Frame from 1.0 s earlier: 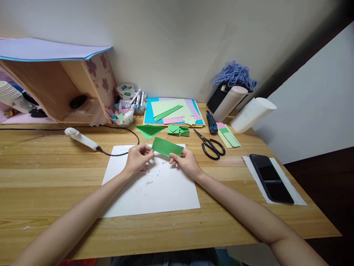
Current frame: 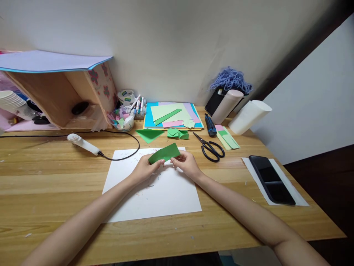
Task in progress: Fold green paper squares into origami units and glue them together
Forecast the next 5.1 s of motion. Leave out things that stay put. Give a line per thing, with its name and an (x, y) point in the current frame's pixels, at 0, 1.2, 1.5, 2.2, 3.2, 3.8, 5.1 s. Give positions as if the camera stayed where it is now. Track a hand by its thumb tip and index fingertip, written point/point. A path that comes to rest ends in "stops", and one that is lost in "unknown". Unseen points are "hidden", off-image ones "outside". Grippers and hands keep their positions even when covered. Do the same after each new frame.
left hand: (164, 160)/(161, 165) (156, 150)/(158, 158) (156, 156)/(161, 159) (167, 171)/(168, 163) (161, 161)/(154, 165) (161, 162)/(152, 166) (160, 162)/(151, 166)
right hand: (171, 160)/(172, 160) (174, 154)/(178, 156) (171, 161)/(179, 164) (173, 156)/(171, 157) (172, 159)/(178, 161) stops

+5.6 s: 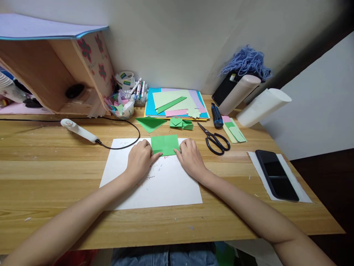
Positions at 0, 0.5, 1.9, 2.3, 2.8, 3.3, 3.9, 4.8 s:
green origami paper: (165, 145) (165, 144) (164, 145) (165, 146) (165, 147) (169, 158) (167, 158) (167, 160)
left hand: (160, 153)/(151, 156) (160, 153)/(149, 152) (157, 156)/(151, 150) (156, 155)/(153, 152) (163, 159)/(162, 154) (163, 155)/(164, 143) (162, 157)/(168, 151) (162, 158)/(170, 150)
right hand: (175, 150)/(178, 151) (173, 157)/(163, 157) (173, 159)/(168, 159) (184, 153)/(182, 157) (178, 154)/(175, 153) (175, 144)/(175, 148) (175, 154)/(168, 151) (173, 156)/(166, 154)

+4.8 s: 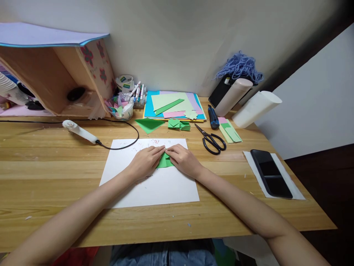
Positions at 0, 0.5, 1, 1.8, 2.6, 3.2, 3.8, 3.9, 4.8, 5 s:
left hand: (160, 158)/(168, 150) (165, 161)/(168, 151) (164, 161)/(167, 150) (164, 162)/(169, 151) (164, 162)/(170, 151) (163, 165)/(167, 161) (161, 156)/(155, 147) (160, 154)/(153, 149) (156, 156)/(164, 150) (157, 157)/(164, 151)
right hand: (170, 155)/(164, 154) (170, 164)/(165, 156) (177, 155)/(170, 153) (174, 158)/(169, 157) (174, 160)/(174, 160) (173, 158)/(169, 157) stops

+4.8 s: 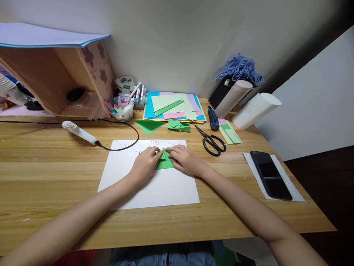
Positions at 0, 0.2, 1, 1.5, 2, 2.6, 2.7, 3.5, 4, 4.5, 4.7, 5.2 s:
green origami paper: (164, 160) (164, 161) (166, 160) (166, 160) (166, 160) (164, 160) (165, 160) (166, 162) (167, 168) (168, 166) (166, 164) (167, 162)
left hand: (156, 157)/(164, 152) (157, 158)/(164, 153) (157, 163)/(164, 154) (156, 169)/(163, 158) (157, 168)/(163, 159) (162, 168)/(160, 166) (163, 168)/(160, 166) (161, 159)/(161, 156) (166, 155)/(165, 161) (164, 157)/(166, 159) (162, 154)/(163, 153) (163, 154)/(164, 160)
right hand: (172, 160)/(168, 159) (173, 160)/(168, 159) (173, 161)/(162, 154) (172, 160)/(163, 155) (172, 161)/(162, 156) (169, 162)/(163, 159) (166, 161)/(164, 159) (167, 157)/(165, 148) (168, 154)/(167, 156) (169, 153)/(168, 154) (168, 156)/(168, 157) (168, 154)/(172, 157)

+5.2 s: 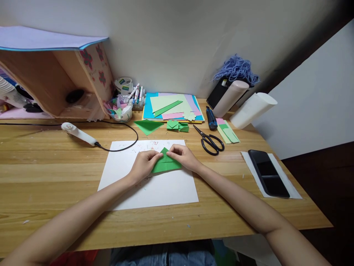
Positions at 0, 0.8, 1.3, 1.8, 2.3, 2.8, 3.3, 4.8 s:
green origami paper: (166, 162) (165, 152) (163, 155) (163, 152) stops
left hand: (162, 154)/(163, 160) (157, 154)/(162, 151) (156, 163)/(162, 161) (161, 158)/(160, 160) (160, 154)/(155, 158) (159, 154)/(152, 157) (160, 155)/(161, 151) (162, 158)/(161, 159)

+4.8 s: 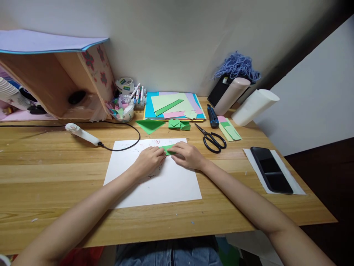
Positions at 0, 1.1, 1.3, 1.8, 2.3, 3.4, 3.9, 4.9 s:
green origami paper: (167, 150) (168, 158) (168, 158) (167, 161) (167, 161) (166, 161) (166, 163) (170, 155)
left hand: (165, 156)/(163, 158) (166, 152)/(168, 153) (167, 157)/(169, 154) (167, 157)/(169, 156) (168, 155)/(167, 157) (169, 154)/(167, 158) (169, 153)/(167, 156) (165, 153)/(169, 149)
right hand: (175, 155)/(169, 154) (173, 153)/(170, 153) (173, 152)/(171, 156) (172, 153)/(176, 160) (171, 154)/(177, 160) (168, 158)/(173, 160) (168, 158)/(171, 160) (173, 148)/(176, 150)

